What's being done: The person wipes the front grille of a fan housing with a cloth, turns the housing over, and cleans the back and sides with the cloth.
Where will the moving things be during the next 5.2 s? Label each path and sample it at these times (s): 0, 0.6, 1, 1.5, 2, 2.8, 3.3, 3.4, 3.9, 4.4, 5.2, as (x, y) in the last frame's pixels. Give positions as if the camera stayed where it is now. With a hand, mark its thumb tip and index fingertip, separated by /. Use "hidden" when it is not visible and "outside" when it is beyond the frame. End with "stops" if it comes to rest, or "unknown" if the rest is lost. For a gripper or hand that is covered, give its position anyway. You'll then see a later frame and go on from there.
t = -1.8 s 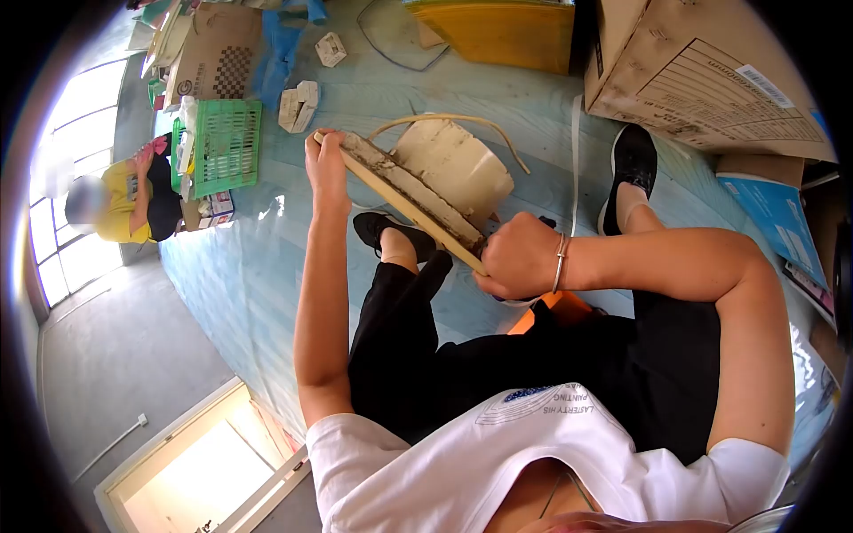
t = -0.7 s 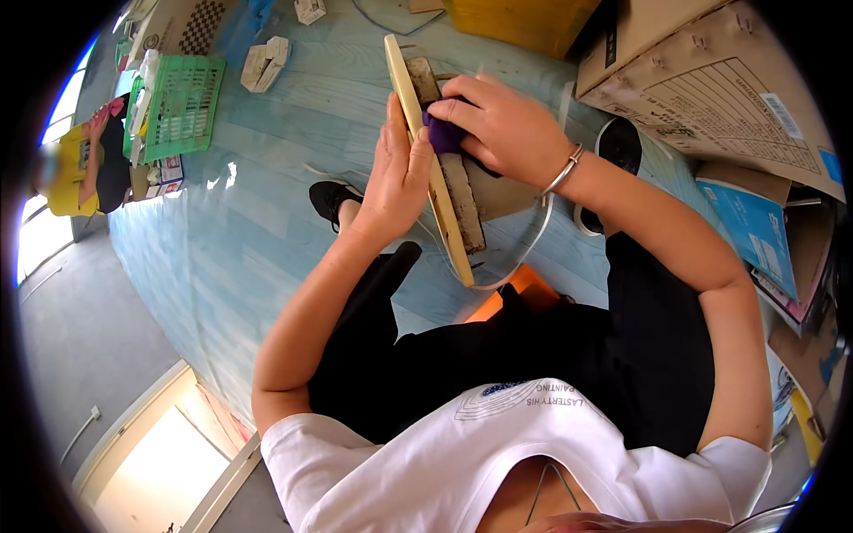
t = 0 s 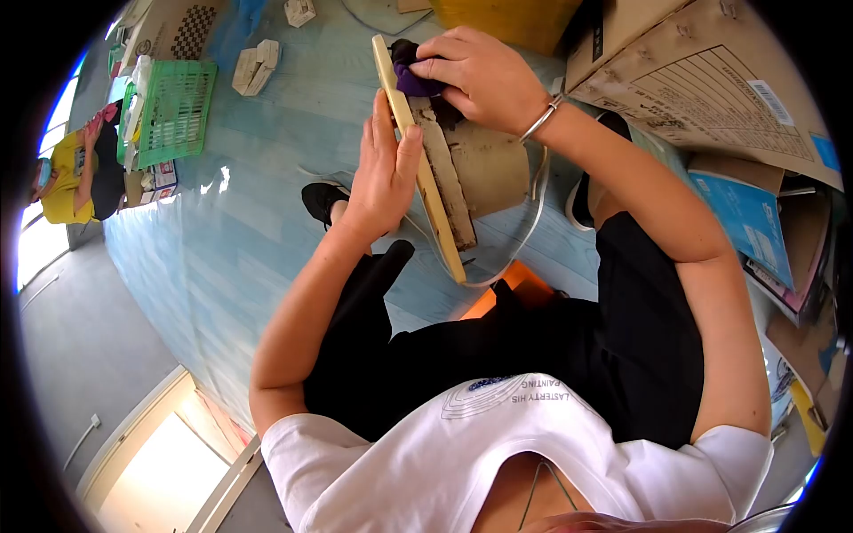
purple cloth: (416, 75) (467, 164) (495, 168) (483, 240) (507, 189) (484, 181) (494, 162) (477, 172) (500, 121) (459, 126) (459, 129)
right hand: (441, 84)/(416, 68) (497, 235)/(475, 232) (506, 165)/(493, 157) (502, 236)/(474, 233) (507, 173)/(488, 165) (503, 202)/(466, 176) (503, 151)/(482, 123) (484, 168)/(462, 141) (483, 73)/(492, 65) (470, 134)/(455, 108) (478, 147)/(458, 122)

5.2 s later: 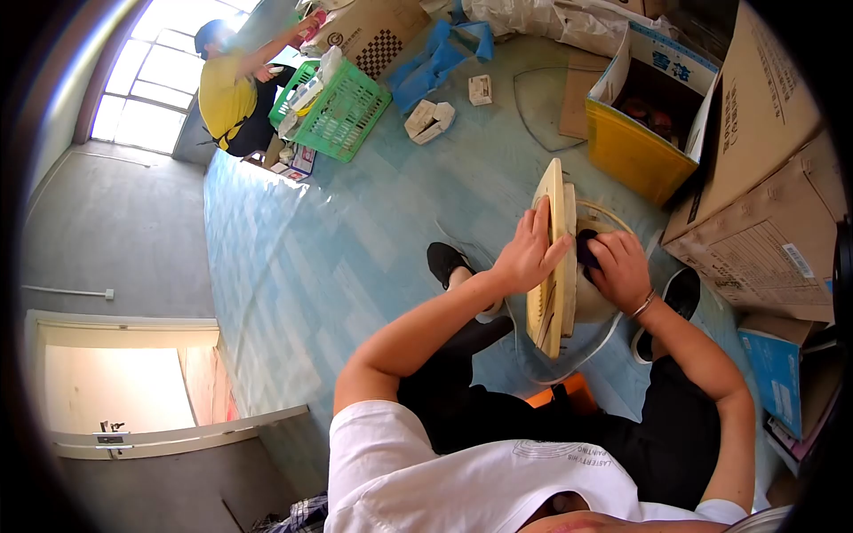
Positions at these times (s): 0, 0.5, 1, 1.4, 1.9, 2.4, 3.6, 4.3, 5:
cream exhaust fan housing: (565, 264) (538, 290) stops
purple cloth: (588, 249) (606, 284) stops
left hand: (565, 240)/(539, 197) (608, 237)/(607, 213) (581, 287)/(576, 278) (578, 286)/(571, 279) (579, 289)/(569, 283) stops

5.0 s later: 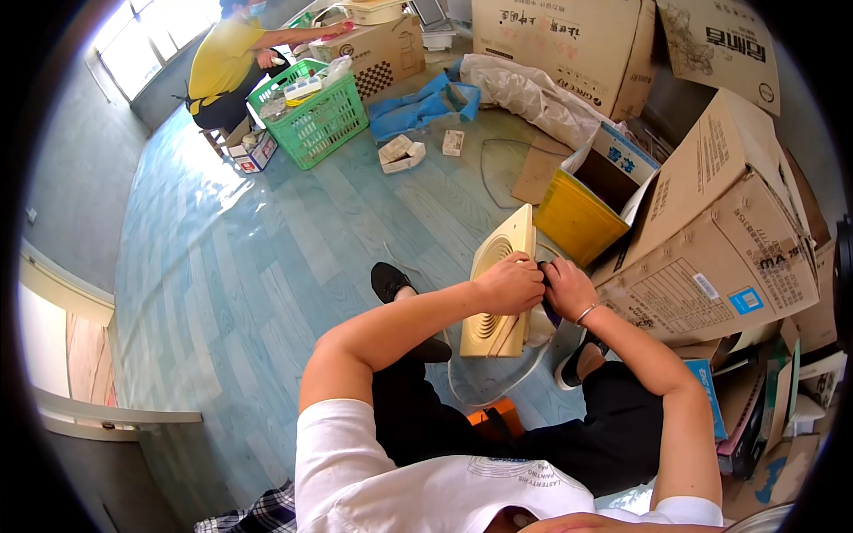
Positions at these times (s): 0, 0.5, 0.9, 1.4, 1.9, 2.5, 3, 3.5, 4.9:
cream exhaust fan housing: (505, 301) (505, 301) (505, 301) (507, 301) (528, 275) (533, 283) (526, 285) stops
purple cloth: (549, 308) (550, 309) (549, 305) (548, 301) (555, 292) (548, 285) (544, 279) (537, 294) (547, 313)

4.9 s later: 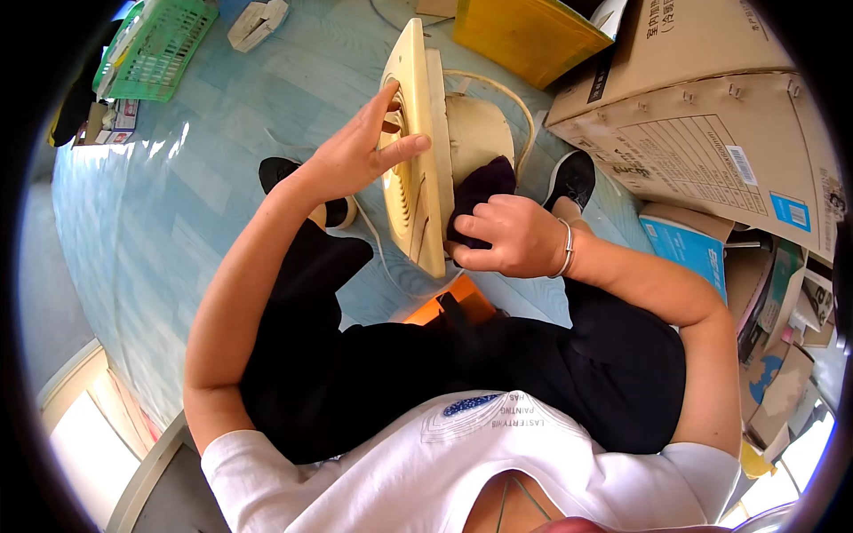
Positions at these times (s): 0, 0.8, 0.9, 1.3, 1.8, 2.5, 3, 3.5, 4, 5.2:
cream exhaust fan housing: (432, 153) (418, 137) (420, 136) (414, 171) (411, 181) (416, 171) (412, 164) (417, 169) (418, 168) (445, 179)
purple cloth: (480, 193) (454, 172) (456, 164) (479, 220) (479, 219) (479, 221) (478, 214) (481, 216) (480, 214) (488, 217)
left hand: (418, 140)/(393, 86) (418, 147)/(388, 87) (420, 148)/(386, 81) (477, 208)/(498, 139) (466, 212)/(512, 151) (469, 201)/(507, 141) stops
right hand: (474, 251)/(469, 254) (450, 199)/(445, 160) (453, 195)/(445, 160) (452, 192)/(435, 160) (451, 192)/(446, 176) (453, 180)/(448, 166) (455, 171)/(450, 158) (455, 174)/(442, 156) (456, 173)/(444, 151) (453, 180)/(442, 154)

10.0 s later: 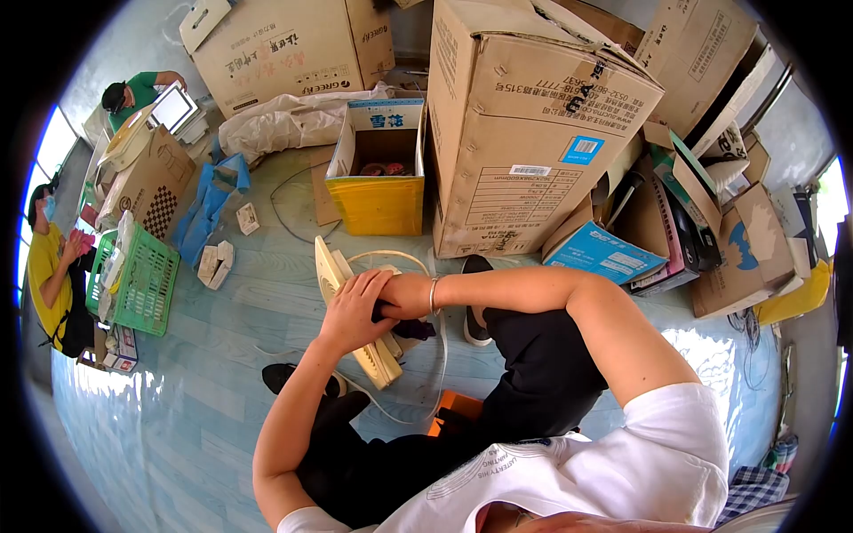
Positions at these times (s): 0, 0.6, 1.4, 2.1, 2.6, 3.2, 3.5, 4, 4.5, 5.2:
purple cloth: (413, 328) (413, 328) (442, 303) (382, 277) (374, 279) (376, 275) (376, 273) (378, 270) (375, 273) (374, 276)
left hand: (391, 319)/(389, 272) (391, 319)/(389, 274) (373, 305)/(365, 273) (373, 307)/(358, 278) (263, 299)/(271, 284) (196, 466)/(180, 428) (343, 290)/(349, 277) (385, 322)/(379, 320) stops
right hand: (384, 314)/(370, 302) (384, 315)/(371, 303) (429, 274)/(417, 270) (394, 280)/(375, 267) (393, 290)/(373, 280) (394, 291)/(371, 280) (377, 293)/(358, 281) (395, 293)/(382, 283) (395, 292)/(377, 284) (396, 293)/(374, 283)

